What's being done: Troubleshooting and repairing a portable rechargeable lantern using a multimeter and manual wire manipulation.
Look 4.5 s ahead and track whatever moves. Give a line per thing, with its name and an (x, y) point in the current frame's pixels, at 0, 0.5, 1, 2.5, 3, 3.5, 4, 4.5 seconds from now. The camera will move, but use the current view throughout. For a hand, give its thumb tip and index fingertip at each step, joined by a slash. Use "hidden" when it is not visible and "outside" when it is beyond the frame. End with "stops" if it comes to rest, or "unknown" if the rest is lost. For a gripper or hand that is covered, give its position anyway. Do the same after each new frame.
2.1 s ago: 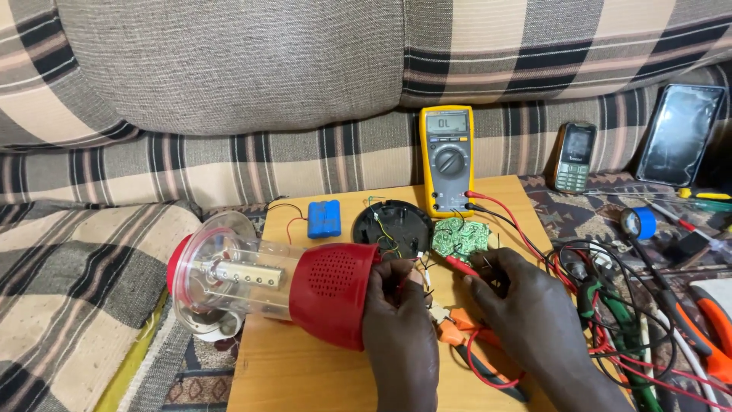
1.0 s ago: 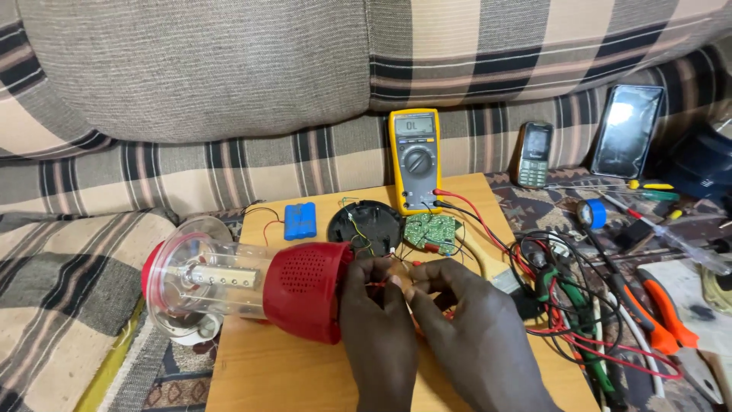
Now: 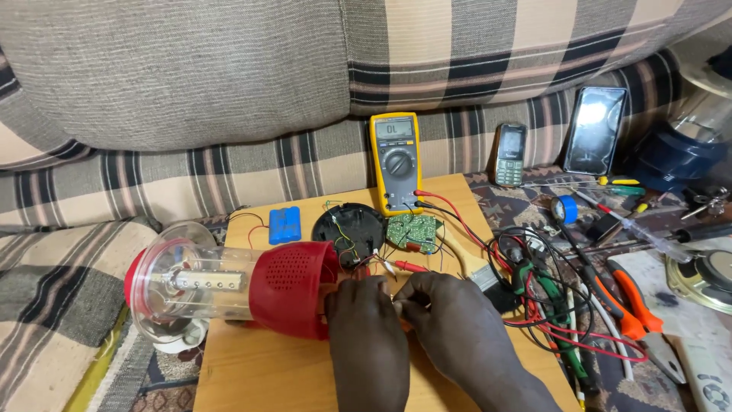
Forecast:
red and clear lantern: (238, 285) (235, 284) (233, 286) hidden (252, 275) (240, 277) stops
blue battery pack: (285, 224) (285, 224) (285, 224) (265, 181) (387, 250) (394, 283) (418, 281) (408, 294)
right hand: (409, 303)/(403, 311) (408, 301)/(402, 308) (384, 279)/(382, 277) (265, 200)/(266, 168) (379, 235)/(388, 216) (397, 270)/(391, 272) (407, 305)/(420, 268) (415, 310)/(439, 302)

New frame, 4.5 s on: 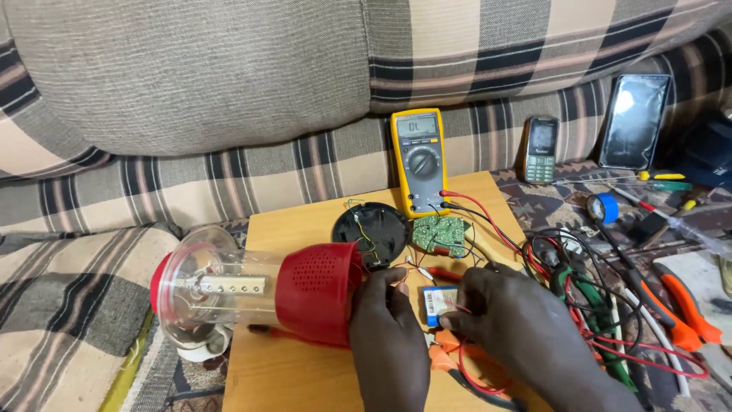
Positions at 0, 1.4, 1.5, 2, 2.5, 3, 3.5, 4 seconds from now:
blue battery pack: (441, 306) (437, 291) (438, 291) (461, 283) stops
left hand: (395, 288)/(405, 275) (402, 284)/(408, 279) (402, 284)/(408, 279) (399, 283)/(406, 279) (405, 280)/(412, 279) (411, 286)/(418, 282) (412, 285)/(416, 283) (406, 285)/(414, 280)
right hand: (447, 322)/(473, 313) (434, 292)/(430, 297) (432, 291)/(433, 291) (507, 230)/(475, 246) (430, 294)/(444, 315) (421, 299)/(434, 311) (421, 301)/(432, 306) (426, 283)/(420, 275)

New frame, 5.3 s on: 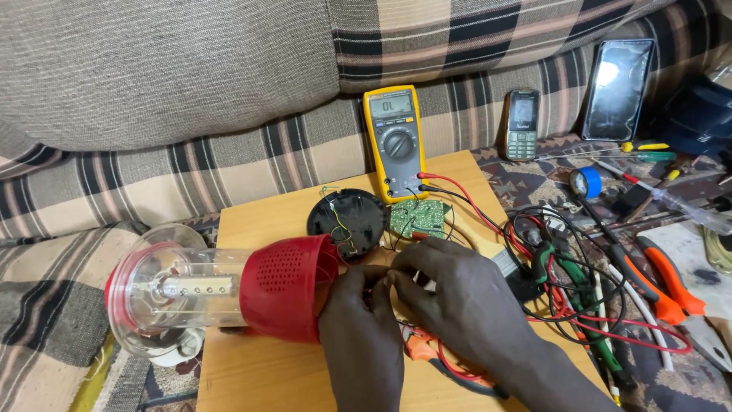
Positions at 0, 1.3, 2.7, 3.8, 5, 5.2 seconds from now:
right hand: (397, 275)/(397, 278) (400, 271)/(409, 282) (407, 269)/(402, 259) (408, 295)/(393, 263) (394, 283)/(405, 286) (405, 270)/(408, 268)

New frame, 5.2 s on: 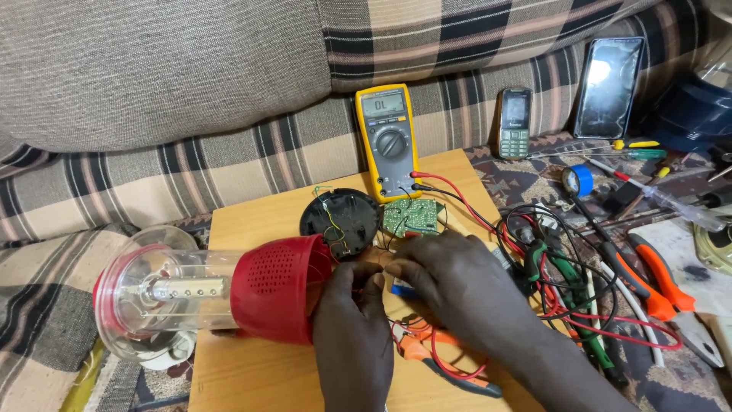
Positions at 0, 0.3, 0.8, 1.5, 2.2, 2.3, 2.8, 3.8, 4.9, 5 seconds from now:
left hand: (376, 277)/(382, 274) (370, 270)/(374, 266) (368, 273)/(370, 267) (365, 289)/(368, 269) (361, 272)/(361, 255) (354, 279)/(352, 248) (365, 275)/(370, 267) (368, 274)/(373, 272) stops
right hand: (398, 270)/(402, 267) (410, 279)/(419, 295) (390, 316)/(380, 310) (393, 271)/(380, 264) (391, 291)/(400, 286) (393, 290)/(398, 283) (390, 303)/(385, 298) (392, 267)/(395, 276) (399, 278)/(403, 289) (400, 278)/(399, 285)

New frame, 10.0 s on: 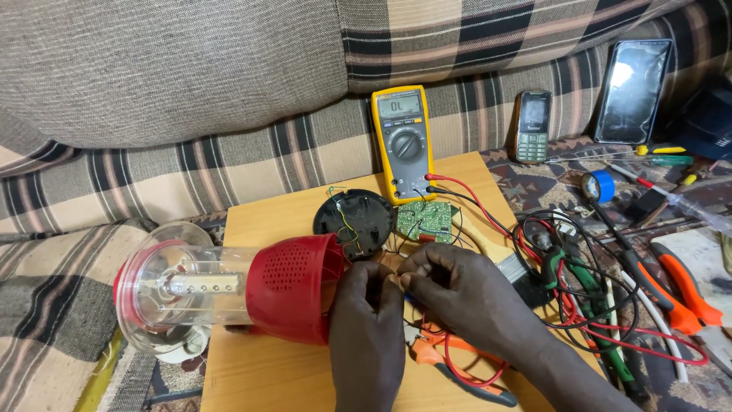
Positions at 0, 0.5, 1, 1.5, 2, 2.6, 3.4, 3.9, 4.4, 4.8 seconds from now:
left hand: (388, 281)/(395, 278) (390, 280)/(397, 279) (392, 280)/(395, 278) (392, 281)/(394, 280) (392, 281)/(395, 281) (378, 272)/(385, 272) (374, 278)/(371, 270) (387, 290)/(392, 282) (384, 281)/(391, 266) (393, 280)/(400, 274)
right hand: (409, 274)/(406, 286) (409, 274)/(406, 287) (410, 275)/(405, 287) (411, 280)/(408, 292) (409, 281)/(409, 294) (412, 278)/(410, 290) (405, 295)/(410, 303) (410, 277)/(412, 284) (439, 242)/(420, 242) (407, 262)/(417, 283)

